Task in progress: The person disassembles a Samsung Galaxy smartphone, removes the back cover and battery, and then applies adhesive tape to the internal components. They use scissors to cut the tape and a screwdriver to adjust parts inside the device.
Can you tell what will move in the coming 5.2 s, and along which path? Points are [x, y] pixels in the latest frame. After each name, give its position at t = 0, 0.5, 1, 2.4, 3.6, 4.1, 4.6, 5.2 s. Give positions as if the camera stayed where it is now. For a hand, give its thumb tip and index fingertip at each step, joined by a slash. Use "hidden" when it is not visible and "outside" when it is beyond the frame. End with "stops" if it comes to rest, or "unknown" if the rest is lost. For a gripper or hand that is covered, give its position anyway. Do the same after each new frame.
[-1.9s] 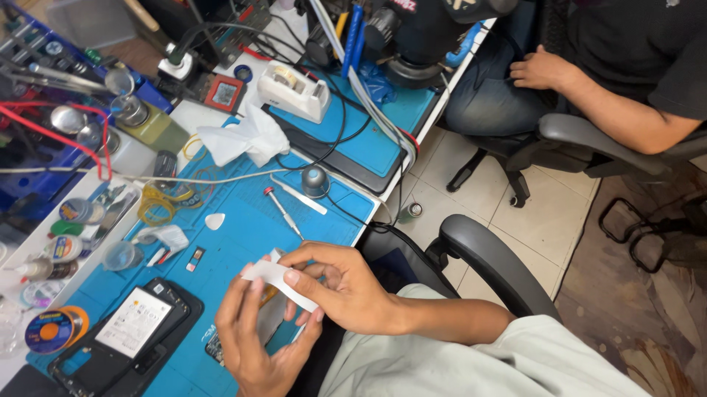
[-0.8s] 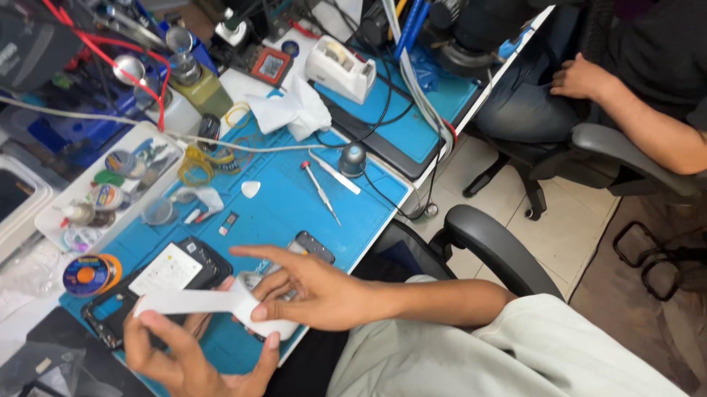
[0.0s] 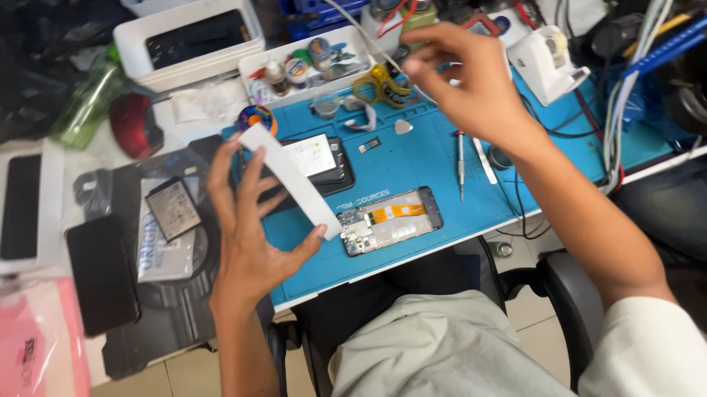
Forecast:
roll of white adhesive tape: [300, 201] [299, 223] [303, 221] [297, 225] stops
black-handled scissors: hidden hidden hidden [400, 225] [388, 214] stops
left hand: [324, 228]/[256, 144] [319, 244]/[270, 159] [319, 249]/[289, 163] [310, 232]/[303, 172] [313, 238]/[304, 172] stops

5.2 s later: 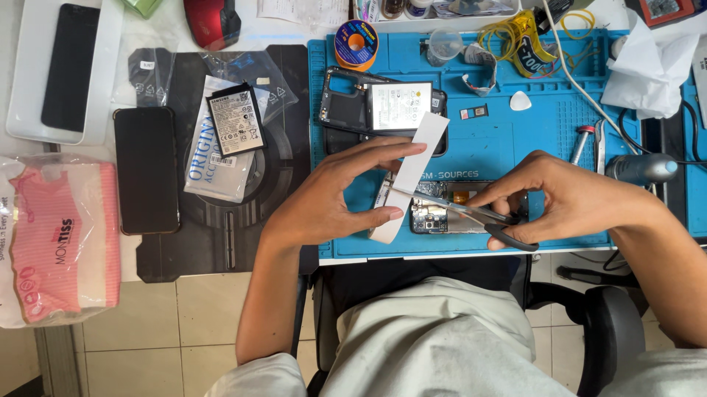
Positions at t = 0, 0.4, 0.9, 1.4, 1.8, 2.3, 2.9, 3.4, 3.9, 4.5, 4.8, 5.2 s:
roll of white adhesive tape: [389, 205] [388, 205] [389, 205] [391, 202] [361, 196] [290, 187] [311, 213] stops
black-handled scissors: [475, 215] [474, 214] [472, 213] [472, 214] [571, 160] [546, 161] [559, 131] stops
cut strip of white tape: hidden hidden hidden [424, 142] [385, 117] [380, 135] [535, 200] [530, 184] [512, 177] [499, 178] [477, 194] [469, 189]
left hand: [399, 222]/[420, 149] [400, 221]/[421, 147] [398, 222]/[421, 147] [395, 221]/[418, 142] [376, 223]/[386, 123] [345, 227]/[379, 144] [510, 208]/[553, 165] [463, 226]/[473, 167] [460, 223]/[476, 162] [498, 238]/[513, 180] [497, 234]/[517, 199] [462, 214]/[475, 199]
right hand: [509, 233]/[463, 208] [505, 230]/[462, 207] [504, 228]/[464, 206] [502, 231]/[465, 211] [584, 195]/[595, 166] [545, 188]/[562, 176] [548, 200]/[548, 190] [565, 191]/[559, 189] [544, 180]/[541, 180] [526, 184]/[521, 180] [505, 194]/[499, 189] [497, 194]/[491, 191]

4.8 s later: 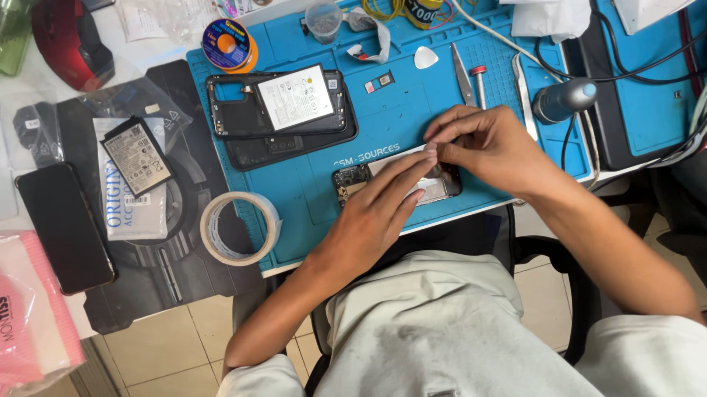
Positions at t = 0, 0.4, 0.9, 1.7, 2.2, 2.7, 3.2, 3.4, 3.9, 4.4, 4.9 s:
cut strip of white tape: [400, 160] [395, 157] [408, 156] [415, 159] [409, 156] stops
left hand: [423, 197]/[432, 157] [390, 184]/[398, 166] [394, 177]/[399, 159] [423, 188]/[443, 164] [478, 217]/[481, 171] [477, 225]/[476, 175] [472, 226]/[473, 175] [473, 229]/[473, 176] [475, 233]/[472, 175] stops
right hand: [433, 151]/[426, 148] [427, 153]/[421, 151] [427, 151]/[424, 151] [428, 141]/[431, 144] [431, 138]/[439, 146] [430, 135]/[433, 144] [435, 131]/[442, 144] [438, 135]/[445, 144] [440, 139]/[442, 140] stops

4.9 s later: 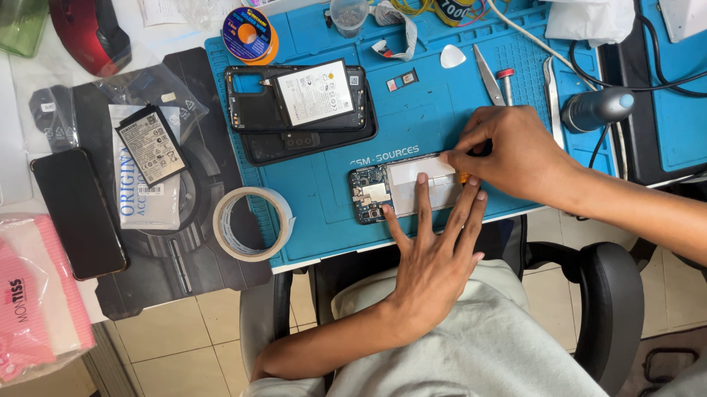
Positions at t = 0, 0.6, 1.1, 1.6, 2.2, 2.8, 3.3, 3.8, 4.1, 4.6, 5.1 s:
roll of white adhesive tape: [253, 224] [253, 224] [253, 224] [253, 224] [253, 224] [253, 224] [253, 224] [236, 234] [294, 252] [320, 260] [332, 262]
cut strip of white tape: [422, 170] [420, 170] [421, 170] [421, 177] [446, 188] stops
left hand: [481, 260]/[481, 197] [485, 259]/[478, 196] [485, 258]/[481, 195] [459, 235]/[458, 191] [395, 162]/[408, 157] [427, 149]/[436, 142] [414, 151]/[428, 143] [282, 246]/[282, 227] [310, 262]/[295, 252] [310, 262]/[288, 255] [318, 244]/[302, 235]
right hand: [454, 161]/[452, 156] [450, 166]/[460, 156] [453, 162]/[469, 137] [459, 176]/[468, 141] [453, 179]/[445, 144] [455, 180]/[456, 143] [457, 176]/[456, 135] [408, 239]/[397, 206] [328, 276]/[314, 227] [322, 245]/[318, 209] [344, 274]/[341, 227]

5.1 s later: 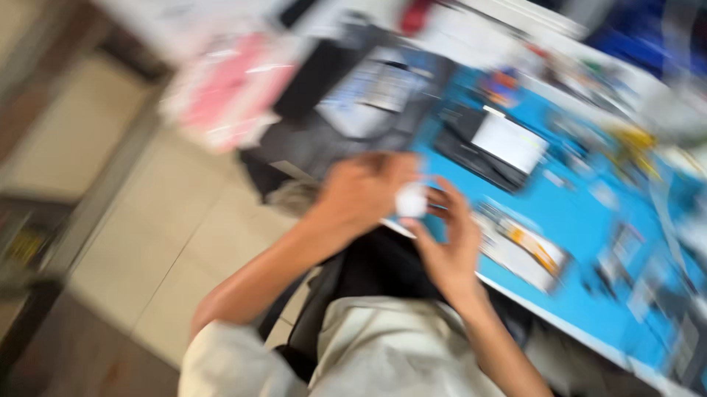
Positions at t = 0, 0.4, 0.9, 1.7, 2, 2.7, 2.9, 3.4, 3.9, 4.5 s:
roll of white adhesive tape: [410, 200] [416, 176] [397, 166] [381, 175] [376, 180] [376, 183] [375, 185] [423, 168] [417, 187] [486, 211]
black-handled scissors: [610, 265] [610, 265] [614, 212] [468, 176] [470, 181] [447, 184] [446, 185] [561, 212] [598, 228] [613, 235]
cut strip of white tape: hidden hidden hidden hidden hidden hidden hidden [417, 160] [437, 180] [496, 181]
left hand: [411, 179]/[406, 164] [400, 150]/[391, 148] [389, 133]/[380, 121] [393, 130]/[381, 122] [384, 139]/[373, 129] [384, 141]/[373, 132] [383, 138]/[372, 128] [399, 143]/[388, 136] [412, 171]/[397, 166] [461, 168]/[452, 155]
right hand: [405, 219]/[437, 179] [609, 246]/[646, 238] [620, 251]/[645, 204] [500, 198]/[462, 163] [501, 199]/[462, 170] [467, 205]/[428, 175] [468, 203]/[430, 176] [593, 238]/[587, 189] [583, 253]/[612, 247] [598, 253]/[618, 220]

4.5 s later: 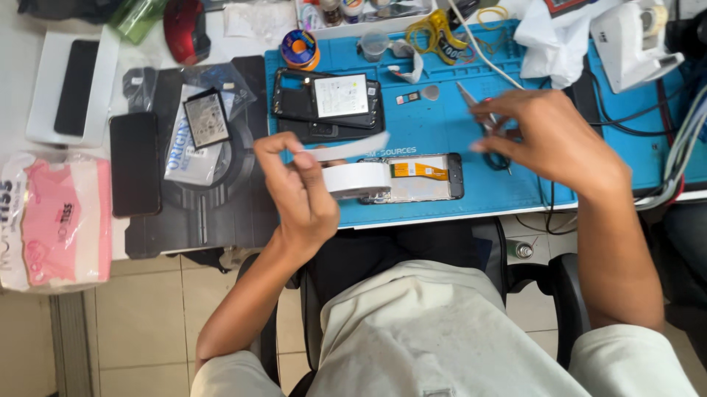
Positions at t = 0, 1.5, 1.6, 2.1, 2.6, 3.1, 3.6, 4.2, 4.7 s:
roll of white adhesive tape: [353, 180] [282, 161] stops
black-handled scissors: [488, 130] [497, 118] stops
cut strip of white tape: [348, 150] [415, 192] [416, 192] [420, 188] [429, 189] [426, 191] [420, 188] [426, 182] [425, 181]
opened smartphone with orange flex cable: [411, 179] [411, 179] [411, 179] [411, 179] [411, 179] [426, 187] [419, 181] [426, 175] [425, 175]
left hand: [309, 158]/[303, 150] [369, 201]/[366, 188] [386, 202]/[383, 189] [404, 196]/[404, 171] [431, 168]/[439, 142] [442, 168]/[480, 142] [413, 180]/[444, 144] [413, 203]/[444, 141] [413, 201]/[443, 140]
right hand: [483, 152]/[481, 117] [446, 188]/[449, 188] [445, 190]/[449, 188] [442, 189]/[450, 185] [442, 188]/[451, 181] [440, 188]/[452, 180] [444, 186]/[454, 181] [451, 183]/[454, 175] [446, 181]/[449, 174]

